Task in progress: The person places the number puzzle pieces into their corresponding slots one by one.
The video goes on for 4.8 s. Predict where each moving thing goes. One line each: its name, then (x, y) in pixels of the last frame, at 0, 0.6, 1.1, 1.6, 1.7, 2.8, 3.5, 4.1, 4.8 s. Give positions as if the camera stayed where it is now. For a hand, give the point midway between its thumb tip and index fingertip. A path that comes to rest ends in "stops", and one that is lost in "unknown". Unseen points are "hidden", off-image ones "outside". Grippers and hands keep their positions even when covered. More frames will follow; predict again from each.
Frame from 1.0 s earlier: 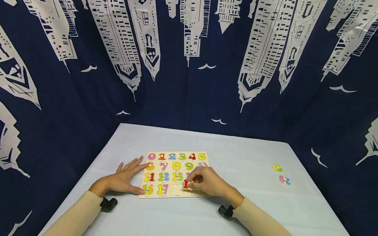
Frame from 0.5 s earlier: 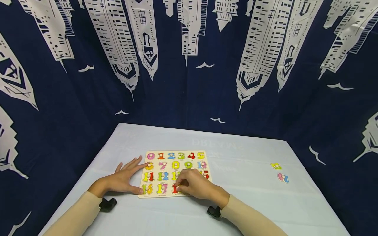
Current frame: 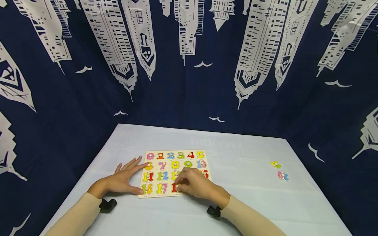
yellow and green number 19 puzzle piece: (276, 165) (276, 165) (276, 165) (268, 166) (263, 166) (234, 171) (193, 187) stops
right hand: (181, 186) (225, 168) (270, 165) (271, 166) (267, 166) (238, 171) (198, 186) (195, 186) (243, 171)

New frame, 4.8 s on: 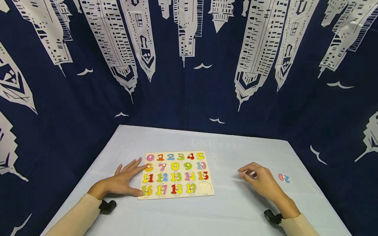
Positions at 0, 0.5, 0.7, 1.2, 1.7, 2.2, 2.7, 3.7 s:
blue and pink number 20 puzzle piece: (283, 178) (283, 178) (284, 178) (278, 178) (273, 180) (266, 178) (236, 178) (205, 188)
right hand: (243, 173) (282, 174) (287, 178) (284, 177) (278, 179) (270, 178) (240, 178) (210, 187)

